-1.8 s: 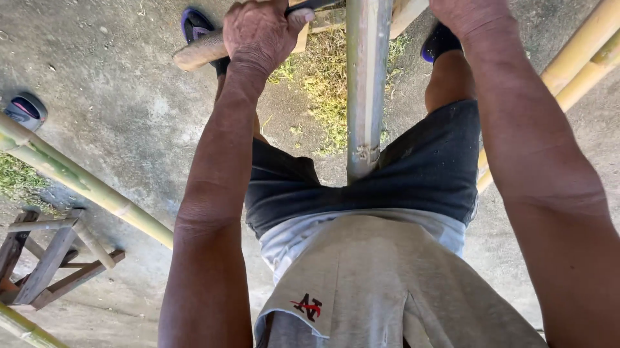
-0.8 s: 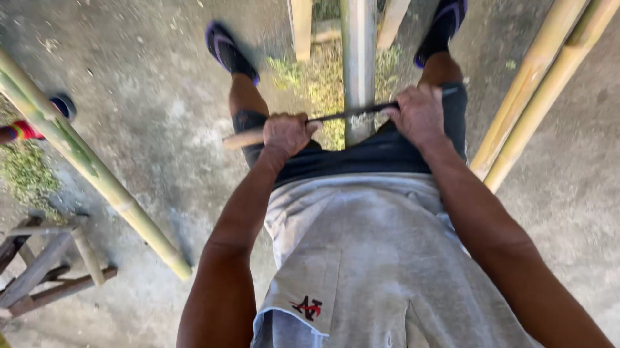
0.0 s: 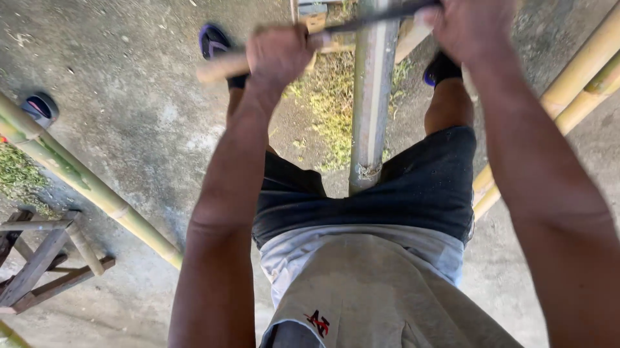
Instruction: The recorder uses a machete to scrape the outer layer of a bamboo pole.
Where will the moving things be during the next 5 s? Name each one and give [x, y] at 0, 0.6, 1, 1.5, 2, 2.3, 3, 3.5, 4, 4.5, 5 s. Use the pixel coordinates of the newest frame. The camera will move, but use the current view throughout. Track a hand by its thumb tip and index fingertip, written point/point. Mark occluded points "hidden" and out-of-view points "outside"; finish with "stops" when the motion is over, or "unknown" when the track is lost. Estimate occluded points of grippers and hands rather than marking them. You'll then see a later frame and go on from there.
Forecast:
machete with wooden handle: [347, 27] [346, 57] [356, 118] [354, 142] [351, 141] [345, 163] [348, 141] [353, 163] [351, 146] [354, 142] [351, 163]
left hand: [328, 54]/[296, 68] [332, 67]/[299, 73] [339, 132]/[312, 132] [336, 151]/[315, 149] [331, 147]/[309, 145] [330, 166]/[308, 161] [334, 159]/[309, 160] [337, 168]/[316, 166] [338, 157]/[317, 154] [336, 161]/[318, 153] [336, 168]/[314, 165]
right hand: [416, 27]/[437, 17] [409, 57]/[432, 51] [409, 118]/[436, 105] [405, 140]/[425, 126] [398, 144]/[415, 130] [394, 165]/[415, 154] [398, 140]/[419, 128] [402, 162]/[419, 141] [404, 143]/[423, 129] [404, 149]/[425, 134] [402, 163]/[415, 149]

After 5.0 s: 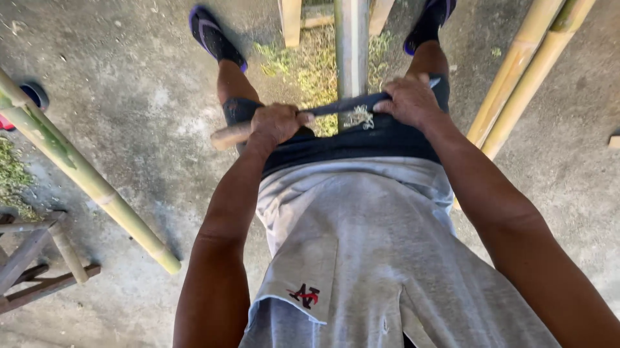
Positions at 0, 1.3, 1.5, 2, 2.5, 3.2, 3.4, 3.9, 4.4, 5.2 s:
machete with wooden handle: [328, 109] [331, 86] [330, 86] [328, 86] outside outside outside outside outside outside
clump of curly bamboo shavings: [359, 117] outside outside hidden hidden hidden hidden hidden hidden hidden
left hand: [314, 109]/[294, 115] [313, 99]/[295, 108] [313, 98]/[294, 107] [295, 114]/[286, 100] outside outside outside outside outside outside
right hand: [376, 106]/[387, 95] outside outside [387, 82]/[391, 73] outside outside outside outside outside outside

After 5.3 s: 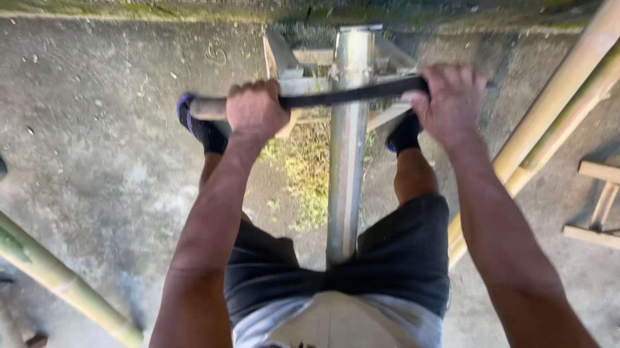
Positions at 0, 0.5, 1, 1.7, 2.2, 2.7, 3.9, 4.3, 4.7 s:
left hand: [286, 94]/[269, 102] [268, 104]/[259, 109] [264, 113]/[261, 105] [266, 97]/[259, 104] [266, 104]/[259, 108] [256, 105]/[251, 111] [248, 101]/[250, 97] [256, 96]/[253, 97] [254, 102]/[255, 99]
right hand: [405, 95]/[427, 74] [405, 100]/[425, 78] [398, 94]/[421, 69] [394, 91]/[418, 61] [388, 88]/[412, 63] [375, 101]/[398, 63] [398, 102]/[406, 73] [391, 88]/[410, 64] [389, 95]/[403, 69]

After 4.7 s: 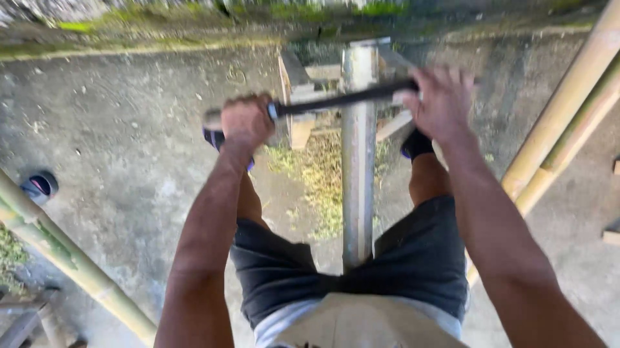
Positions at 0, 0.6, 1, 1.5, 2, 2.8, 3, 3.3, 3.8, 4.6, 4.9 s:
machete with wooden handle: [339, 101] [346, 97] [343, 87] [338, 110] [337, 99] [335, 91] [335, 75] [330, 78] [334, 83] [341, 148] [340, 198]
left hand: [266, 115]/[267, 111] [267, 114]/[268, 110] [275, 104]/[267, 103] [265, 125]/[264, 117] [260, 92]/[260, 88] [267, 129]/[273, 96] [259, 102]/[260, 89] [260, 102]/[254, 101] [261, 109]/[262, 106] [273, 161]/[270, 160] [300, 232]/[286, 213]
right hand: [392, 101]/[405, 76] [400, 96]/[418, 73] [392, 79]/[413, 65] [401, 111]/[419, 87] [393, 97]/[410, 77] [398, 89]/[413, 85] [394, 71]/[410, 59] [392, 76]/[406, 69] [396, 80]/[408, 70] [392, 147]/[406, 138] [389, 195]/[402, 180]

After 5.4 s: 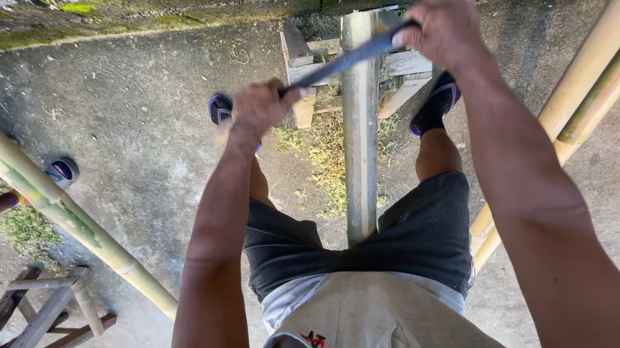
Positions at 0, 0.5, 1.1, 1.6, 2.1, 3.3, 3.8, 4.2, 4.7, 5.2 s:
machete with wooden handle: [344, 63] [347, 75] [351, 64] [356, 92] [348, 159] [352, 36] [355, 104] [348, 147] [336, 210] [345, 136]
left hand: [303, 93]/[282, 101] [303, 96]/[282, 98] [312, 94]/[295, 97] [313, 121]/[294, 122] [312, 176]/[296, 171] [321, 58]/[299, 70] [321, 122]/[298, 128] [321, 162]/[297, 164] [309, 218]/[289, 214] [317, 151]/[295, 158]
right hand: [394, 44]/[404, 35] [400, 60]/[412, 48] [403, 43]/[418, 36] [400, 82]/[416, 69] [393, 158]/[408, 147] [404, 24]/[423, 12] [395, 103]/[424, 86] [385, 151]/[417, 135] [371, 222]/[396, 208] [390, 139]/[410, 125]

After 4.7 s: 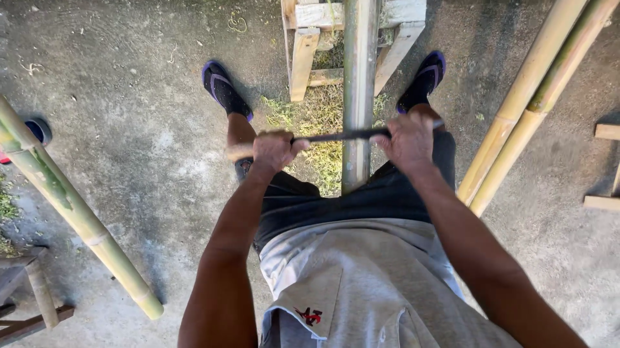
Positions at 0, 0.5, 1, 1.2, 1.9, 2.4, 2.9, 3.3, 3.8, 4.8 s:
machete with wooden handle: [335, 137] [346, 66] outside [341, 42] [345, 10] [342, 69] [346, 50] [338, 116] [331, 80] [336, 111]
left hand: [309, 146]/[288, 151] [319, 77]/[297, 94] [316, 6]/[292, 21] [312, 55]/[289, 73] [317, 22]/[294, 40] [315, 74]/[290, 92] [316, 64]/[294, 80] [314, 118]/[293, 129] [306, 91]/[283, 101] [311, 122]/[289, 131]
right hand: [368, 142]/[390, 133] [386, 66]/[403, 56] outside [382, 37]/[404, 36] outside [384, 60]/[404, 53] [383, 42]/[406, 37] [378, 109]/[398, 103] [369, 75]/[391, 72] [373, 108]/[394, 102]

